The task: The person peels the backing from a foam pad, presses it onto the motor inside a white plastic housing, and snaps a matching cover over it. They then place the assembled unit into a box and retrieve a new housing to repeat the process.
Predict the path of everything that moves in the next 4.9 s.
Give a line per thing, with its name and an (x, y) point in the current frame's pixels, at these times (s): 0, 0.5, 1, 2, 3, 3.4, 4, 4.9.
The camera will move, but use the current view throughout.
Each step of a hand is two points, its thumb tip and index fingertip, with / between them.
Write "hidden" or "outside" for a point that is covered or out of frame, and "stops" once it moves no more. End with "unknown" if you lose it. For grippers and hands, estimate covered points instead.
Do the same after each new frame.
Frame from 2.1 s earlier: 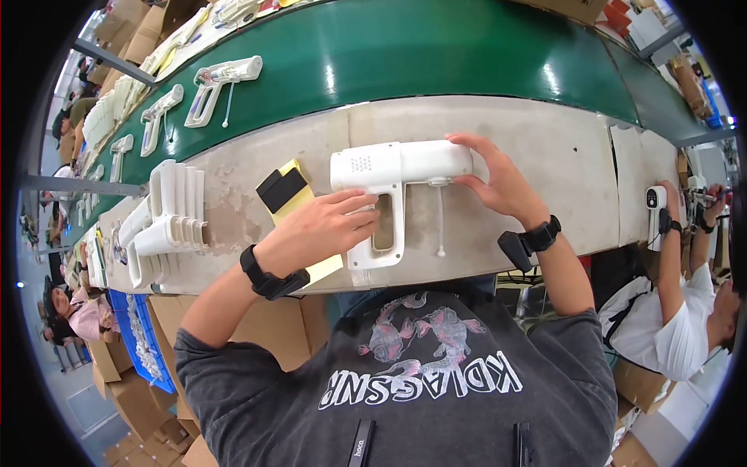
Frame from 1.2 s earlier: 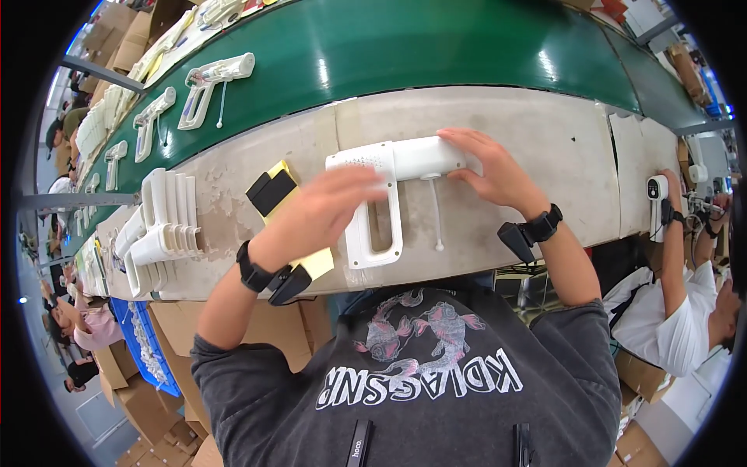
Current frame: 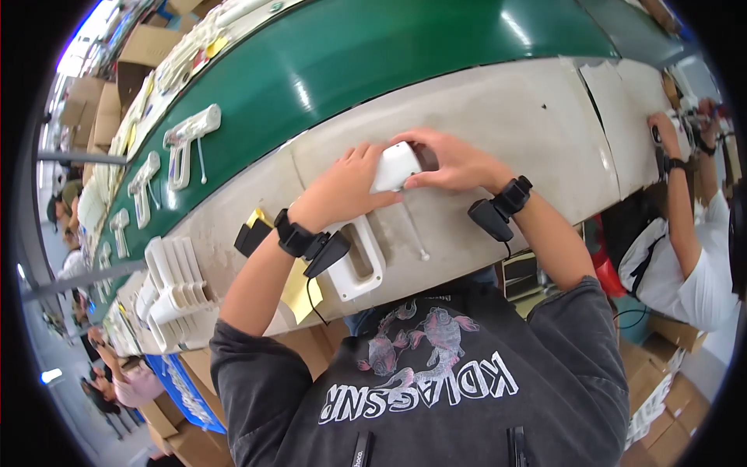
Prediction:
assembled white spray gun housing: (383, 187) (365, 202) (373, 199) (442, 213) (607, 120) (620, 128) stops
yellow backing sheet with black foam pads: (259, 239) (259, 239) (259, 239) (259, 239) (259, 239) (259, 239) (259, 239) (281, 292)
open white housing with motor: (187, 138) (187, 138) (187, 138) (187, 138) (198, 129) (223, 91) (339, 188) (343, 198)
left hand: (397, 200)/(385, 148) (394, 211)/(382, 167) (401, 208)/(381, 165) (401, 228)/(381, 185) (198, 156)/(171, 151) (208, 146)/(183, 145) (349, 236)/(302, 224) (279, 283)/(268, 269)
right hand: (409, 187)/(394, 141) (402, 198)/(395, 150) (405, 188)/(390, 142) (480, 134)/(461, 118) (638, 144)/(626, 161) (644, 163)/(640, 172) (465, 165)/(460, 145) (318, 261)/(291, 255)

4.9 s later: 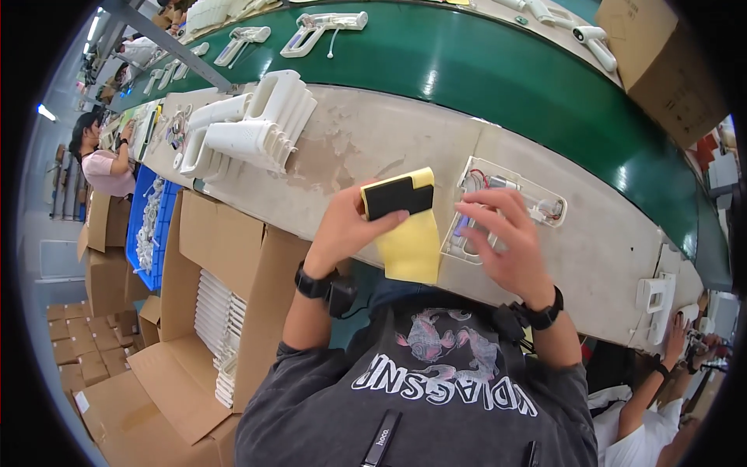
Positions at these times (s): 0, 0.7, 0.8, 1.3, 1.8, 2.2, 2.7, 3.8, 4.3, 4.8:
yellow backing sheet with black foam pads: (404, 222) (415, 277) (412, 260) (422, 257) (423, 287) (407, 259) (383, 237) (411, 120) stops
small black foam pad: hidden hidden (518, 181) (502, 184) stops
small black foam pad: hidden hidden hidden hidden (432, 273) (462, 218) (461, 223) hidden (457, 225) (457, 225)
left hand: (403, 214)/(396, 193) (417, 278)/(424, 265) (419, 266)/(425, 251) (430, 255)/(432, 240) (427, 300)/(434, 285) (414, 255)/(416, 249) (377, 213)/(384, 214) (450, 254)/(459, 218) (409, 241)/(399, 205) (229, 351)/(217, 362)
right hand: (471, 225)/(466, 203) (489, 224)/(486, 202) (515, 196)/(513, 177) (503, 197)/(502, 171) (445, 282)/(436, 266) (479, 223)/(466, 210) (485, 226)/(465, 213) (567, 246)/(565, 240) (566, 244)/(564, 237) (579, 236)/(580, 232)

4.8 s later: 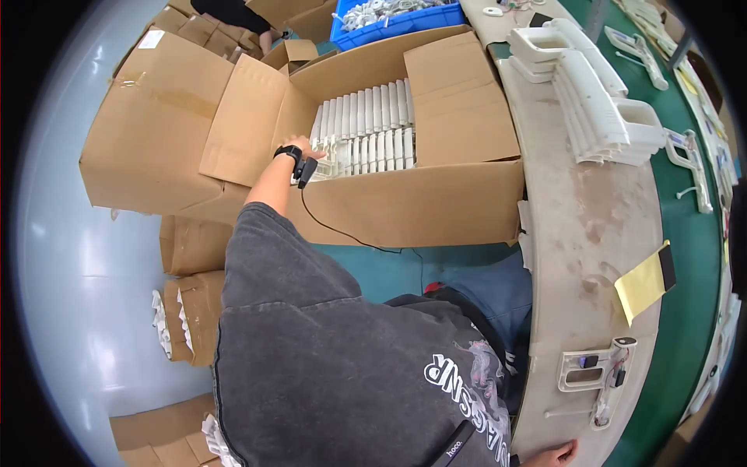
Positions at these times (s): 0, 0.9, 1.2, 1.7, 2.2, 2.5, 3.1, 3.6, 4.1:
yellow backing sheet with black foam pads: (645, 281) (645, 281) (645, 281) (645, 281) (645, 281) (645, 281) (645, 281) (699, 327) hidden
stack of white plastic covers: (324, 158) (330, 155) (332, 80) (536, 212) (600, 237) (629, 228) (631, 240) stops
left hand: (328, 153)/(306, 144) (309, 153)/(304, 150) (296, 109)/(308, 97) (476, 214)/(496, 201) (550, 224)/(561, 220) (597, 222)/(596, 223) (545, 169)/(545, 158) (318, 137)/(304, 128) (295, 174)/(290, 171)
right hand: (572, 441)/(574, 440) (570, 452)/(575, 448) (563, 458)/(569, 454) (563, 458)/(568, 455) (560, 384)/(562, 379) (555, 393)/(559, 387) (643, 333)/(653, 321) (697, 355)/(702, 347) unknown

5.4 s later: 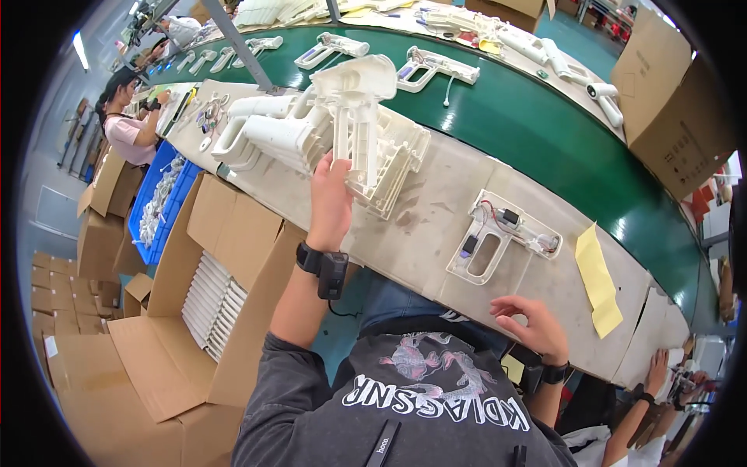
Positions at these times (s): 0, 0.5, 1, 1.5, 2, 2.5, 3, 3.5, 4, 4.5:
open white housing with motor: (502, 230) (502, 230) (502, 230) (502, 230) (502, 230) (510, 230) (512, 232) (517, 244) (651, 285) (661, 330)
small stack of white plastic covers: (354, 111) (385, 138) stops
white plastic cover: hidden hidden (500, 146) (559, 200) (521, 223) (537, 221) (529, 222) (534, 239) (653, 283) (662, 328)
left hand: (347, 159)/(351, 143) (361, 166)/(359, 157) (398, 186)/(434, 177) (486, 244)/(511, 263) (475, 203)/(472, 172) (479, 214)/(488, 185) (479, 219)/(490, 193) (487, 230)/(493, 192) (493, 232)/(501, 212) (474, 236)/(480, 227)
right hand: (499, 320)/(495, 303) (490, 318)/(483, 299) (514, 262)/(534, 225) (558, 238)/(582, 198) (541, 253)/(550, 221) (541, 255)/(551, 222) (537, 261)/(548, 226) (541, 277)/(550, 242) (644, 332)/(652, 327) (642, 347)/(643, 359)

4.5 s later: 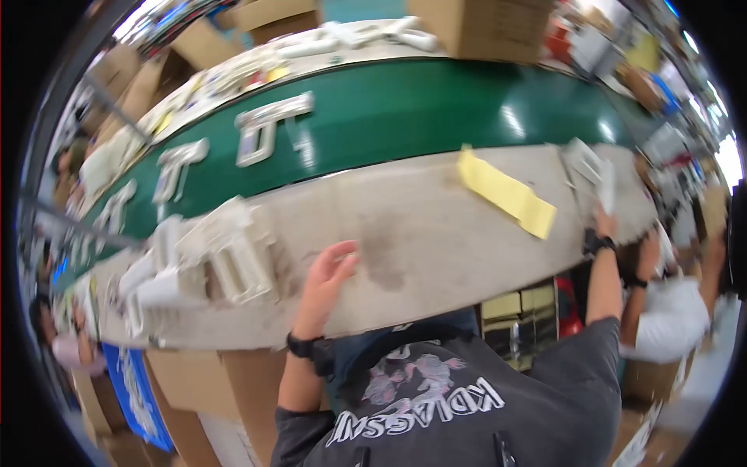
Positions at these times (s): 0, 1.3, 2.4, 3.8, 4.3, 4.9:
yellow backing sheet with black foam pads: (505, 193) (505, 193) (480, 193) (347, 326) (354, 327) (359, 323)
open white housing with motor: (593, 173) (575, 173) hidden hidden hidden hidden
open white housing with motor: (268, 121) (297, 141) (370, 224) stops
white plastic cover: (593, 170) (574, 171) hidden hidden hidden hidden
left hand: (350, 262)/(351, 248) (327, 321)/(335, 309) (356, 299)/(365, 291) (340, 314)/(329, 306) (336, 305)/(341, 299) (353, 311)/(341, 295)
right hand: (588, 199)/(598, 206) (318, 194)/(314, 186) (506, 216)/(507, 197) (370, 304)/(353, 279) (365, 302)/(343, 291) (363, 300)/(347, 283)

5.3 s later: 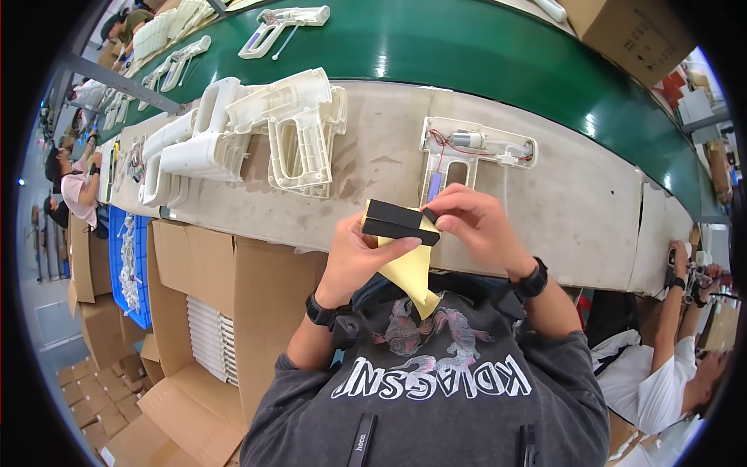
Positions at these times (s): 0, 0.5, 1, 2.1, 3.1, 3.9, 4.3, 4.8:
yellow backing sheet with black foam pads: (404, 251) (392, 251) (401, 246) (386, 243) (561, 234) stops
small black foam pad: (430, 215) (470, 136) (469, 137) (469, 137) (469, 137) hidden hidden hidden
white plastic cover: hidden hidden hidden hidden (287, 99) (447, 136) (456, 151) (451, 156)
left hand: (414, 245)/(409, 220) (397, 237)/(392, 219) (409, 222)/(403, 208) (377, 225)/(379, 212) (337, 135)/(288, 103) (439, 162)/(427, 108) (438, 148)/(438, 108) (434, 156)/(430, 118)
right hand: (440, 220)/(429, 206) (471, 141)/(470, 129) (437, 217)/(434, 188) (462, 196)/(433, 186) (595, 212)/(606, 193) (524, 165)/(532, 121) (524, 168)/(525, 131) (522, 160)/(515, 132)

